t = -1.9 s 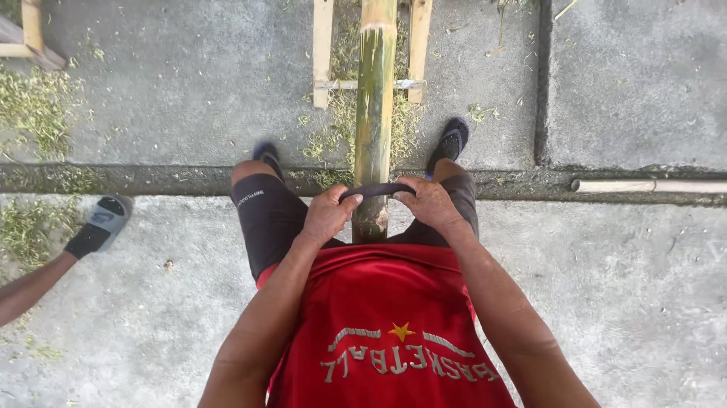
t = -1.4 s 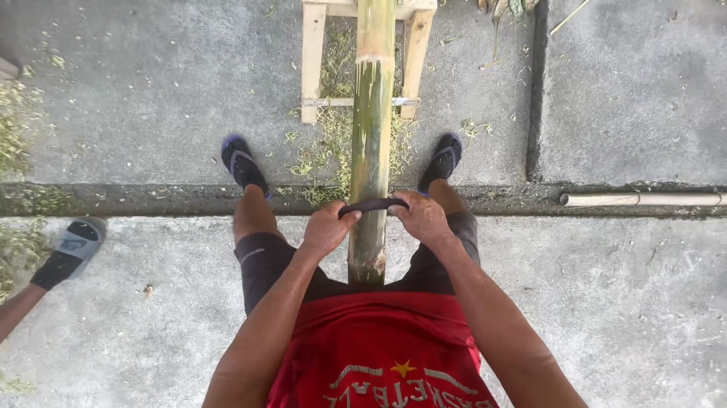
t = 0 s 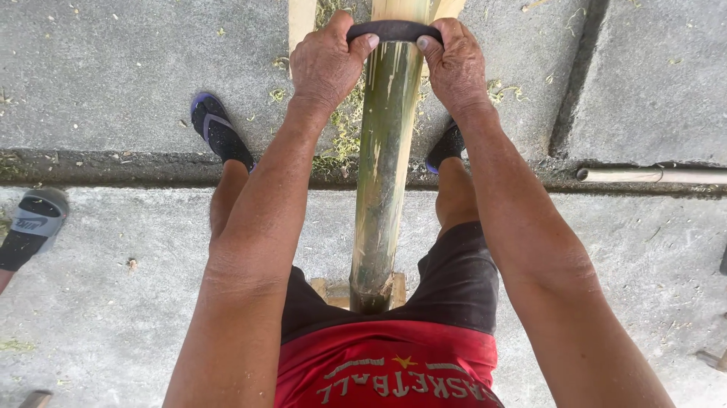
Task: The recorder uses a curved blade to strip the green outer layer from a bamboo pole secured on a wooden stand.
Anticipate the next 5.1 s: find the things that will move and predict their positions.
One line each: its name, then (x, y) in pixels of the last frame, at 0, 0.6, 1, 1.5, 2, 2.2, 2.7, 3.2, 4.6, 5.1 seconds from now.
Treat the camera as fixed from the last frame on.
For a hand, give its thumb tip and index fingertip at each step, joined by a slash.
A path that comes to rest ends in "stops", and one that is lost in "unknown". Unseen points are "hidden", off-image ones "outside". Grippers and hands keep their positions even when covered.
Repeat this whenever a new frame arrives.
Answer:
curved dark metal blade: (393, 29) (387, 53) (373, 107) (369, 161) (364, 212) (366, 228) (369, 232) (381, 159) (377, 73) (367, 122)
left hand: (373, 39)/(353, 40) (367, 66)/(353, 69) (356, 115)/(340, 120) (354, 171)/(339, 175) (351, 223)/(334, 224) (353, 237)/(335, 237) (358, 240)/(342, 242) (367, 176)/(353, 188) (362, 85)/(342, 94) (354, 131)/(334, 138)
right hand: (418, 39)/(428, 38) (414, 64)/(426, 65) (399, 112)/(412, 110) (395, 165)/(406, 156) (391, 216)/(401, 205) (392, 231)/(402, 220) (392, 228)/(403, 219) (405, 177)/(414, 163) (407, 75)/(420, 76) (396, 121)/(409, 117)

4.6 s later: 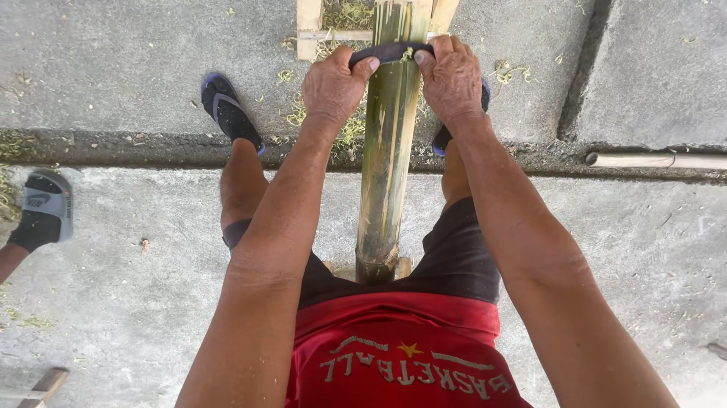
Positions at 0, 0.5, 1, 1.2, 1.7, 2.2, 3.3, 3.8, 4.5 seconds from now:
curved dark metal blade: (390, 51) (379, 98) (375, 146) (374, 165) (375, 196) (380, 207) outside (395, 18) (387, 101)
left hand: (376, 62)/(356, 72) (367, 107)/(348, 114) (363, 155)/(347, 162) (363, 172)/(345, 180) (363, 204)/(344, 208) (368, 218)/(348, 219) outside/(362, 12) (378, 31)/(362, 40) (371, 113)/(356, 120)
right hand: (418, 52)/(431, 54) (407, 98)/(419, 95) (401, 147)/(412, 143) (399, 166)/(410, 161) (400, 198)/(410, 196) (395, 209)/(413, 208) outside (425, 15)/(439, 13) (414, 100)/(425, 100)

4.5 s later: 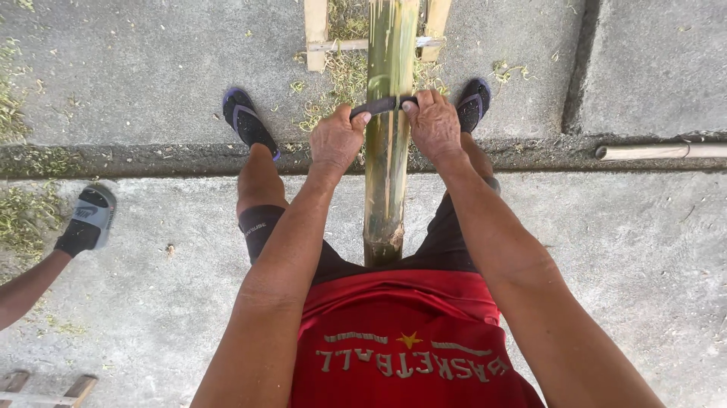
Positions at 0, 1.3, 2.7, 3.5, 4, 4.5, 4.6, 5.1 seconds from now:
curved dark metal blade: (381, 104) (392, 195) (378, 77) (377, 166) (378, 213) (383, 153) (382, 121) outside
left hand: (366, 115)/(353, 122) (382, 201)/(367, 205) (360, 87)/(350, 98) (364, 175)/(349, 181) (366, 222)/(350, 223) (368, 162)/(353, 171) (368, 130)/(355, 136) (371, 5)/(357, 18)
right hand: (406, 102)/(417, 102) (412, 188)/(427, 191) (410, 72)/(418, 77) (406, 165)/(413, 162) (408, 212)/(416, 210) (413, 153)/(421, 152) (414, 114)/(422, 119) outside

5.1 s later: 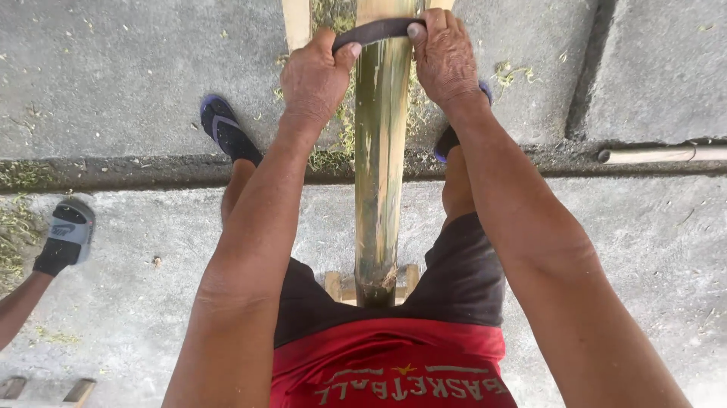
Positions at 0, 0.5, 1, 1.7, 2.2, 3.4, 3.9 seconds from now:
curved dark metal blade: (376, 29) (369, 100) (373, 175) (371, 277) (399, 228) (375, 73) (367, 191)
left hand: (356, 50)/(341, 61) (351, 115)/(337, 124) (357, 187)/(343, 191) (360, 285)/(343, 284) (388, 237)/(377, 240) (351, 89)/(338, 98) (344, 200)/(329, 211)
right hand: (411, 30)/(420, 35) (403, 91)/(414, 90) (405, 170)/(414, 166) (403, 275)/(414, 273) (426, 219)/(441, 204) (416, 65)/(425, 67) (408, 186)/(414, 178)

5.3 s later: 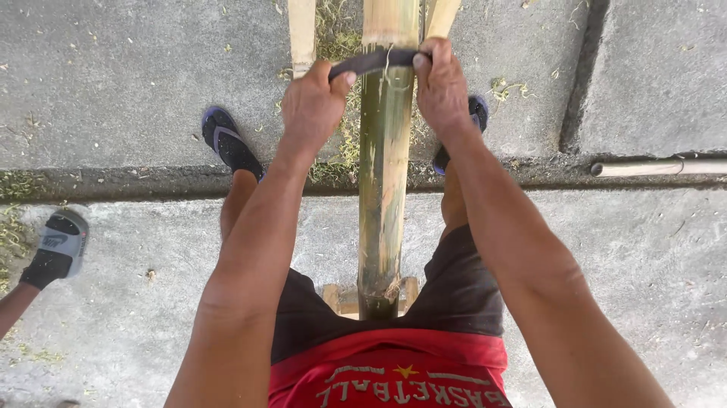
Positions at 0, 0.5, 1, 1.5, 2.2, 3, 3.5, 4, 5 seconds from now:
curved dark metal blade: (374, 60) (379, 55) (383, 48) (401, 43) (392, 66) (383, 44) (384, 112) (383, 212) (384, 210)
left hand: (350, 74)/(336, 85) (356, 70)/(343, 77) (359, 64)/(346, 67) (378, 55)/(366, 63) (367, 78)/(356, 89) (360, 57)/(347, 67) (364, 128)/(350, 134) (367, 222)/(352, 222) (371, 221)/(357, 223)
right hand: (421, 55)/(421, 55) (427, 50)/(429, 53) (431, 45)/(431, 56) (450, 50)/(447, 54) (440, 62)/(440, 68) (429, 34)/(432, 35) (425, 111)/(428, 108) (418, 205)/(421, 204) (418, 201)/(421, 191)

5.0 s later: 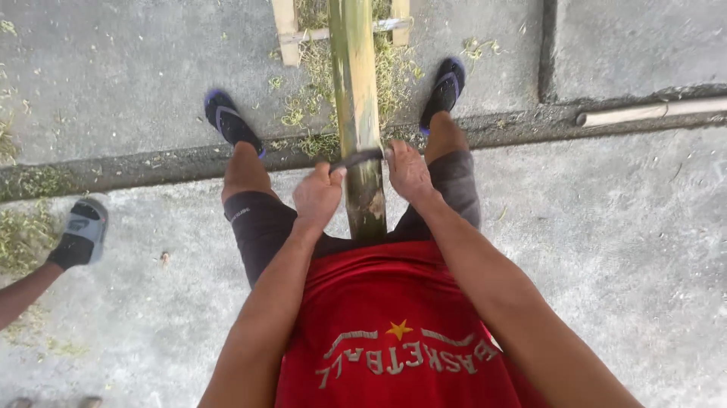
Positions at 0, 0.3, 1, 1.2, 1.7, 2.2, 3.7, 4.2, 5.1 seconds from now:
curved dark metal blade: (358, 158) (359, 157) (362, 155) (362, 131) (359, 144) (353, 144) outside (342, 35) (348, 14)
left hand: (344, 165)/(332, 170) (343, 170)/(332, 172) (344, 157)/(333, 160) (343, 152)/(332, 155) (340, 153)/(331, 154) (337, 157)/(325, 161) outside (315, 41)/(309, 36) (314, 1)/(316, 17)
right hand: (391, 149)/(394, 140) (392, 156)/(395, 149) (397, 148)/(402, 142) (396, 140)/(400, 134) (392, 141)/(397, 140) (383, 135)/(390, 131) outside (385, 5)/outside outside

